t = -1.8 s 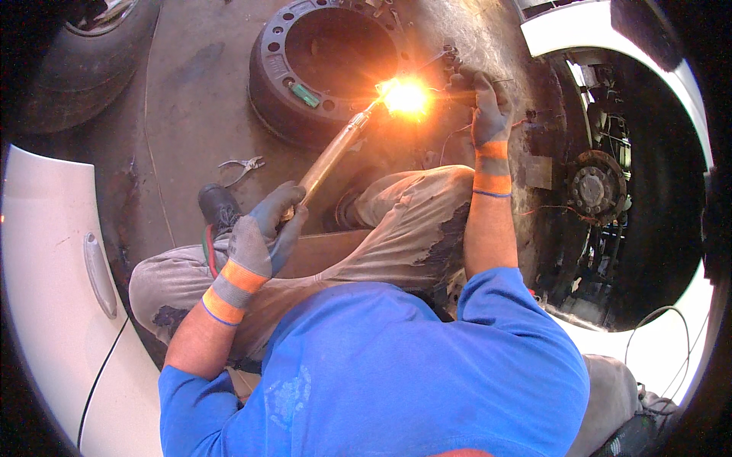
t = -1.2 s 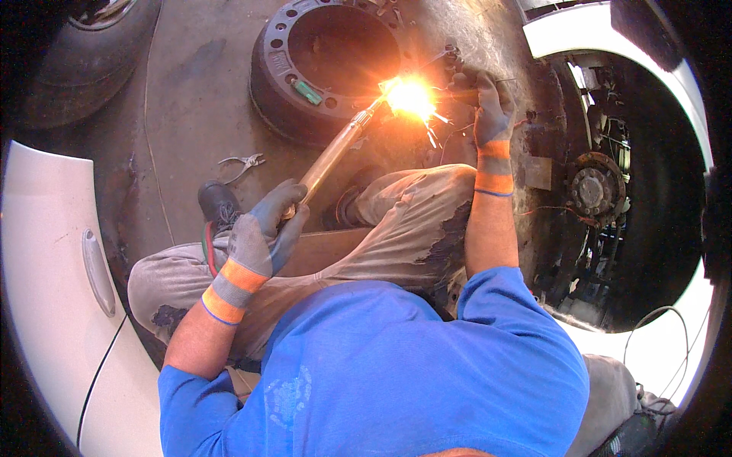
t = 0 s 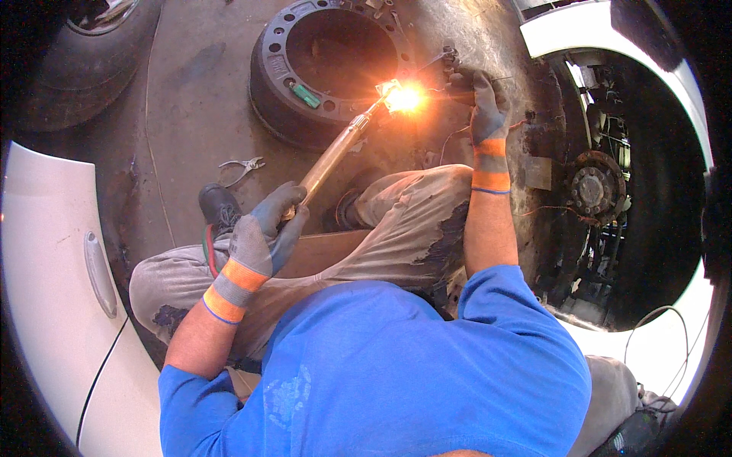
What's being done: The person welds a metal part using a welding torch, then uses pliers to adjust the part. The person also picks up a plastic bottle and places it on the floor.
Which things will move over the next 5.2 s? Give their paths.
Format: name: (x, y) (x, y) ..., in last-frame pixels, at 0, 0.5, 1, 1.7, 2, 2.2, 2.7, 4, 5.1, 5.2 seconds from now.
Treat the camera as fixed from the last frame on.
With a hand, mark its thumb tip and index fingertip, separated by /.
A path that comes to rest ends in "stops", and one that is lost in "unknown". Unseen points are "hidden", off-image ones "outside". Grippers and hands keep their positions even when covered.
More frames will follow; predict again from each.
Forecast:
brass welding torch: (333, 154) (334, 154) (333, 154) (332, 150) (334, 153) (334, 153) (334, 154) (334, 153) (183, 59) (189, 48)
thin filler wire: (457, 87) (456, 87) (456, 87) (462, 86) (461, 86) (461, 85) (461, 87) (460, 86) (300, 68) (290, 50)
left hand: (302, 215)/(300, 194) (303, 215)/(301, 195) (303, 215)/(301, 195) (301, 213)/(299, 192) (302, 214)/(300, 193) (303, 214)/(301, 193) (304, 214)/(302, 194) (303, 214)/(301, 193) (164, 143)/(166, 129) (159, 136)/(179, 139)
right hand: (478, 78)/(463, 70) (477, 78)/(463, 70) (477, 78)/(462, 70) (494, 79)/(479, 69) (491, 75)/(476, 68) (492, 77)/(477, 68) (490, 77)/(475, 68) (489, 76)/(473, 68) (297, 114)/(285, 89) (286, 94)/(275, 70)

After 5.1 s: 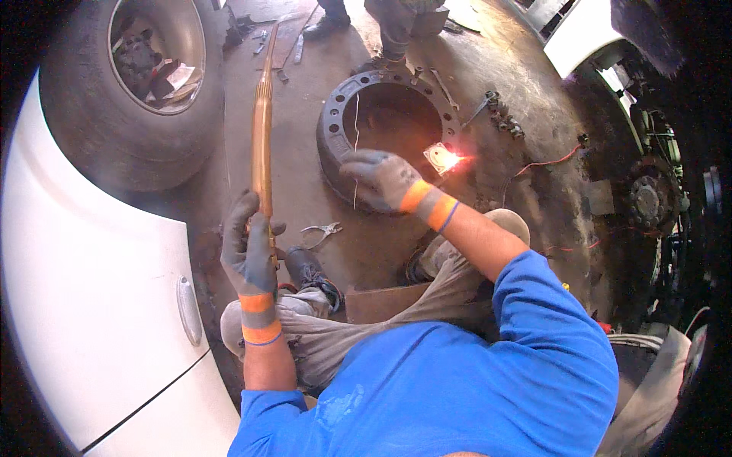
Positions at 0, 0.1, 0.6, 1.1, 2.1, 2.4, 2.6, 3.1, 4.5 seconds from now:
brass welding torch: (262, 154) (264, 144) (273, 159) (273, 165) (299, 161) stops
thin filler wire: (356, 151) (345, 135) (345, 107) (336, 125) (336, 125) (336, 125) (336, 125) hidden hidden
square metal part: (441, 159) (441, 159) (441, 159) (441, 159) (441, 159) (441, 159) (441, 159) (437, 158) (430, 233)
metal pliers: (324, 232) (324, 232) (324, 232) (324, 232) (324, 232) (324, 232) (330, 225) (351, 223) (461, 255)
left hand: (256, 216)/(256, 205) (251, 210)/(267, 212) (267, 183)/(282, 188) (281, 185)/(262, 186) (323, 213)/(319, 210) (329, 244)/(323, 235) (329, 241)/(322, 235) (341, 232)/(341, 224) (396, 265)/(415, 267)
right hand: (359, 190)/(347, 170) (349, 172)/(336, 154) (341, 145)/(331, 131) (347, 174)/(337, 159) (390, 250)/(390, 248) (393, 254)/(393, 251) (393, 251)/(394, 248) (414, 182)/(450, 177) (408, 239)/(418, 209)

